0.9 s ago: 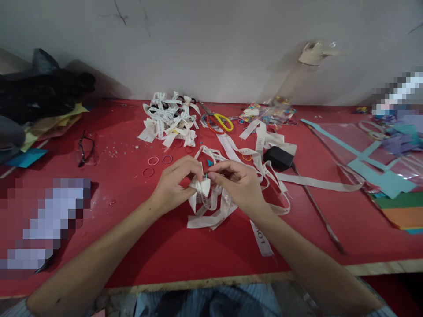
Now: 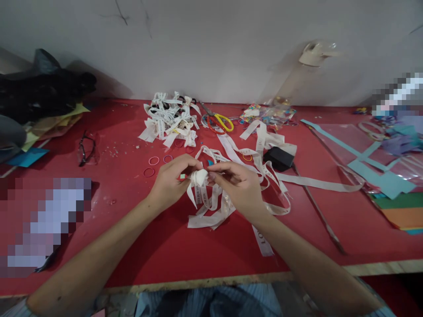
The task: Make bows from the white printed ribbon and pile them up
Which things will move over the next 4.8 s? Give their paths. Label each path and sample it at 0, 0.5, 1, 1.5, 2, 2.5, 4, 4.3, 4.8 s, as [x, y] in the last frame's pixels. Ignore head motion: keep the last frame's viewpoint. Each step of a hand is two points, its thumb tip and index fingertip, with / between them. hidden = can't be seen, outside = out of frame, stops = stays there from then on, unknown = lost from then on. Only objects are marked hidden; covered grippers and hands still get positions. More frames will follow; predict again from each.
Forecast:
white printed ribbon bow: [199, 179] [199, 178] [198, 179] [194, 183] [187, 181] [195, 176] [198, 175] [197, 174] [201, 175]
left hand: [197, 173]/[201, 172] [200, 174]/[198, 172] [206, 176]/[199, 175] [209, 180]/[198, 177] [204, 177]/[194, 177] [205, 172]/[195, 172] [198, 173]/[196, 174] [196, 173]/[195, 174] [201, 176]/[199, 175]
right hand: [210, 175]/[208, 171] [209, 176]/[203, 174] [204, 179]/[202, 173] [207, 177]/[209, 175] [212, 182]/[214, 179] [205, 180]/[212, 174] [201, 183]/[202, 182] [201, 183]/[200, 184] [207, 184]/[209, 186]

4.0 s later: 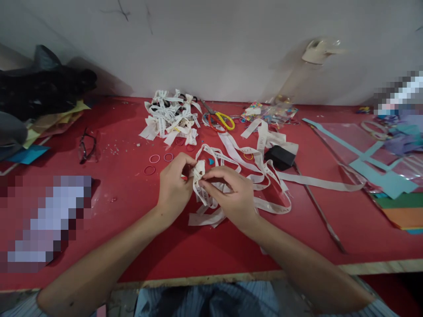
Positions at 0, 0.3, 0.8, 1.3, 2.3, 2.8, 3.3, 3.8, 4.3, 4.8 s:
right hand: [202, 181]/[203, 180] [202, 181]/[201, 181] [208, 182]/[210, 184] [205, 179]/[204, 176] [210, 177]/[199, 175] [202, 172]/[196, 174] [203, 175]/[196, 176] [206, 174]/[199, 176] [202, 178]/[195, 180] [200, 178]/[197, 177]

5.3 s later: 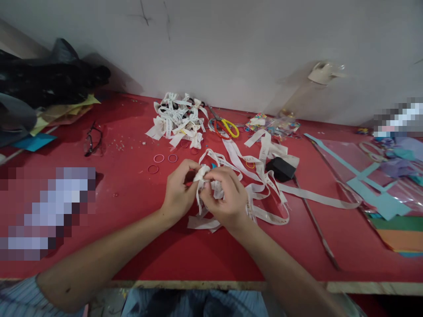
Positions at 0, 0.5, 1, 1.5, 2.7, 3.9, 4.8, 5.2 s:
left hand: [207, 175]/[203, 175] [206, 176]/[203, 176] [207, 177]/[204, 179] [206, 172]/[199, 173] [193, 169]/[196, 167] [201, 173]/[200, 173] [203, 172]/[199, 172] [206, 170]/[199, 174]
right hand: [209, 182]/[204, 182] [211, 183]/[208, 182] [212, 185]/[207, 184] [207, 183]/[201, 182] [207, 182]/[204, 184] [206, 183]/[203, 181] [206, 179]/[199, 172] [202, 180]/[201, 180]

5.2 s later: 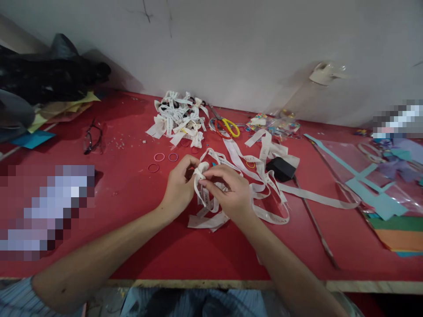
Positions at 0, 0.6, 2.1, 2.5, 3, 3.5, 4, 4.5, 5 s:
white printed ribbon bow: [200, 173] [206, 178] [200, 172] [201, 173] [201, 175] [200, 174] [200, 171] stops
left hand: [207, 168]/[200, 173] [205, 179]/[208, 175] [205, 172]/[201, 172] [205, 174]/[202, 173] [203, 174]/[203, 172] [202, 173]/[202, 172] [202, 170]/[199, 171] stops
right hand: [203, 179]/[202, 179] [214, 182]/[206, 185] [203, 181]/[199, 181] [203, 183]/[202, 183] [200, 187]/[201, 189] [207, 181]/[206, 183] [202, 185]/[198, 189] [199, 184]/[195, 182] [203, 179]/[200, 182]

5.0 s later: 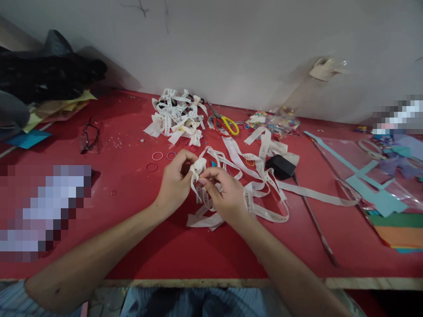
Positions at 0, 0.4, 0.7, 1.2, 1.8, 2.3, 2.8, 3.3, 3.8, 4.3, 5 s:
left hand: [200, 168]/[198, 167] [204, 166]/[199, 168] [204, 169]/[199, 170] [206, 168]/[200, 170] [204, 164]/[199, 169] [201, 168]/[196, 166] [200, 168]/[196, 166] [195, 169]/[198, 167] [190, 173]/[199, 169] [196, 170]/[199, 169] [201, 171]/[202, 170]
right hand: [202, 178]/[199, 180] [203, 179]/[199, 177] [203, 182]/[198, 179] [207, 176]/[199, 174] [205, 176]/[201, 174] [204, 180]/[200, 182] [199, 188]/[193, 189] [200, 182]/[197, 170] [201, 182]/[198, 177] [201, 179]/[199, 180] [205, 179]/[206, 180]

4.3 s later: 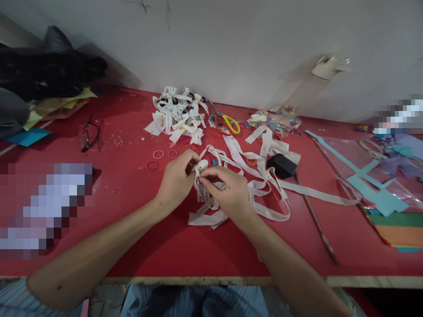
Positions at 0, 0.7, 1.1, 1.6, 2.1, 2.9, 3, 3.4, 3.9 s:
left hand: [197, 169]/[200, 167] [202, 169]/[203, 169] [200, 171]/[203, 169] [201, 169]/[202, 168] [203, 168]/[203, 170] [203, 167]/[201, 167] [202, 169]/[202, 169] [205, 166]/[202, 170] [204, 166]/[199, 168]
right hand: [202, 178]/[200, 178] [206, 177]/[207, 179] [206, 177]/[202, 176] [208, 175]/[203, 173] [208, 176]/[205, 177] [203, 176]/[200, 170] [203, 176]/[201, 171] [208, 175]/[206, 176] [201, 180]/[198, 183]

